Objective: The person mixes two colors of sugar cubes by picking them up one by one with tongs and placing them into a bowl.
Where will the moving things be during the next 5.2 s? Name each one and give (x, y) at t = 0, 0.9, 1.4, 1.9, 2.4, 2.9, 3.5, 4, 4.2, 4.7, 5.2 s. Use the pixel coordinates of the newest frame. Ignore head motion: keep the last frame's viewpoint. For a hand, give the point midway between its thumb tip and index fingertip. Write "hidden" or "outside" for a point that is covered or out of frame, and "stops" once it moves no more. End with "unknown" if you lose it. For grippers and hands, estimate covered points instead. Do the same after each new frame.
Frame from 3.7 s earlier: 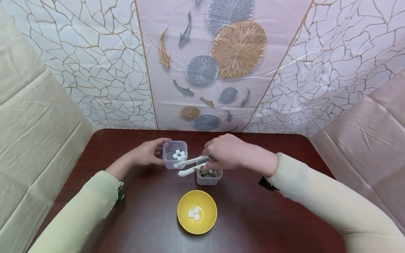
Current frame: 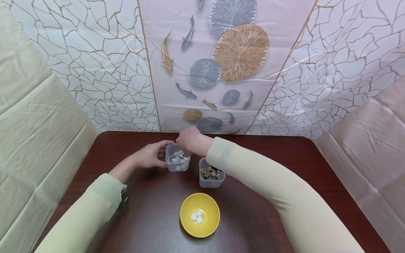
white tongs: (179, 155) (178, 153) (188, 152) (201, 173) (206, 199) (206, 207) (203, 198) (195, 165) (192, 154) (188, 149) (184, 151)
white sugar cube: hidden (175, 157) (180, 157) (190, 179) (196, 206) (197, 214) stops
right hand: (189, 150) (187, 146) (205, 152) (221, 172) (226, 196) (227, 203) (223, 195) (213, 165) (210, 156) (204, 150) (198, 151)

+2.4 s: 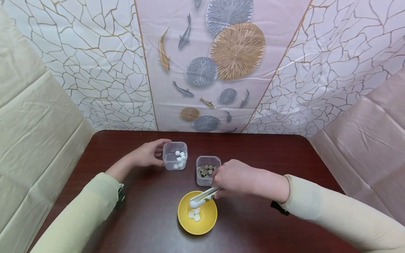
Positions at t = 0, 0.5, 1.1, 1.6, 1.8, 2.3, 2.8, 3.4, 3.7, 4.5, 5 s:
white tongs: (204, 197) (203, 205) (201, 196) (193, 163) (189, 153) (185, 147) (182, 150) (179, 155) stops
white sugar cube: (194, 204) (194, 212) stops
right hand: (224, 193) (224, 200) (220, 192) (211, 163) (207, 154) (201, 149) (195, 150) (190, 151) (189, 151) (187, 149) (184, 150)

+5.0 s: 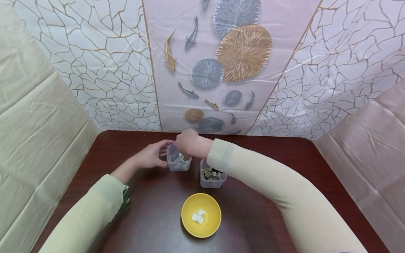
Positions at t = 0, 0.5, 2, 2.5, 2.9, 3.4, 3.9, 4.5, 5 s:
white tongs: (181, 157) (180, 153) (209, 201) (211, 203) (207, 190) (195, 155) (186, 151) (184, 153) (182, 155)
white sugar cube: hidden (176, 159) (199, 209) stops
right hand: (188, 152) (192, 148) (228, 197) (229, 199) (226, 189) (212, 156) (199, 148) (193, 145) (190, 147)

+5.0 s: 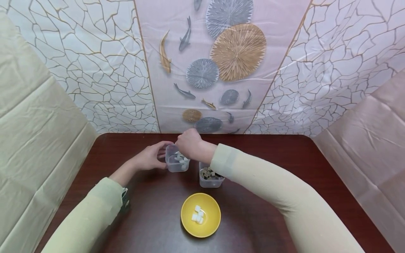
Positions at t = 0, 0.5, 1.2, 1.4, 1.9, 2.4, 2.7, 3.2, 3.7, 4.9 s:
white tongs: (180, 155) (179, 152) (179, 155) (178, 155) (178, 153) (185, 153) (194, 160) (207, 183) (209, 198) (193, 154)
white sugar cube: hidden hidden hidden hidden (175, 157) (178, 159) (184, 165) (195, 189) (200, 204) (205, 212)
right hand: (188, 148) (189, 146) (185, 146) (184, 147) (186, 146) (200, 152) (211, 160) (225, 182) (226, 196) (209, 155)

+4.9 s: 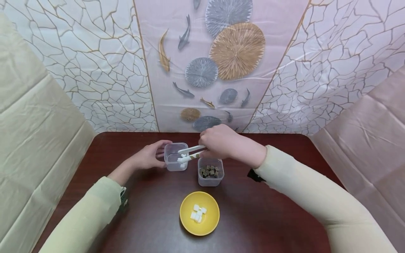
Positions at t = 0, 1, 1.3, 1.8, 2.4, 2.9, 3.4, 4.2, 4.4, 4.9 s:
white tongs: (192, 153) (180, 154) (180, 156) (180, 156) (179, 152) (191, 160) (201, 185) (203, 197) (200, 184) (189, 155)
white sugar cube: hidden hidden hidden hidden (175, 157) (182, 165) (190, 192) (192, 209) stops
right hand: (209, 154) (190, 148) (187, 149) (184, 146) (192, 146) (209, 159) (219, 182) (220, 192) (219, 183) (205, 157)

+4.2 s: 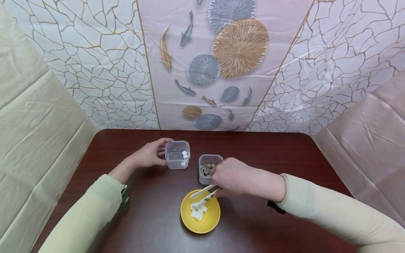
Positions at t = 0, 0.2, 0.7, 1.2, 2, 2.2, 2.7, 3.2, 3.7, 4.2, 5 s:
white tongs: (204, 195) (202, 183) (190, 153) (183, 148) (180, 154) (180, 155) (179, 154) (180, 154) (176, 154) (176, 153) (184, 151)
right hand: (222, 191) (221, 182) (207, 155) (196, 147) (187, 145) (186, 146) (186, 148) (186, 146) (183, 148) (183, 147) (199, 151)

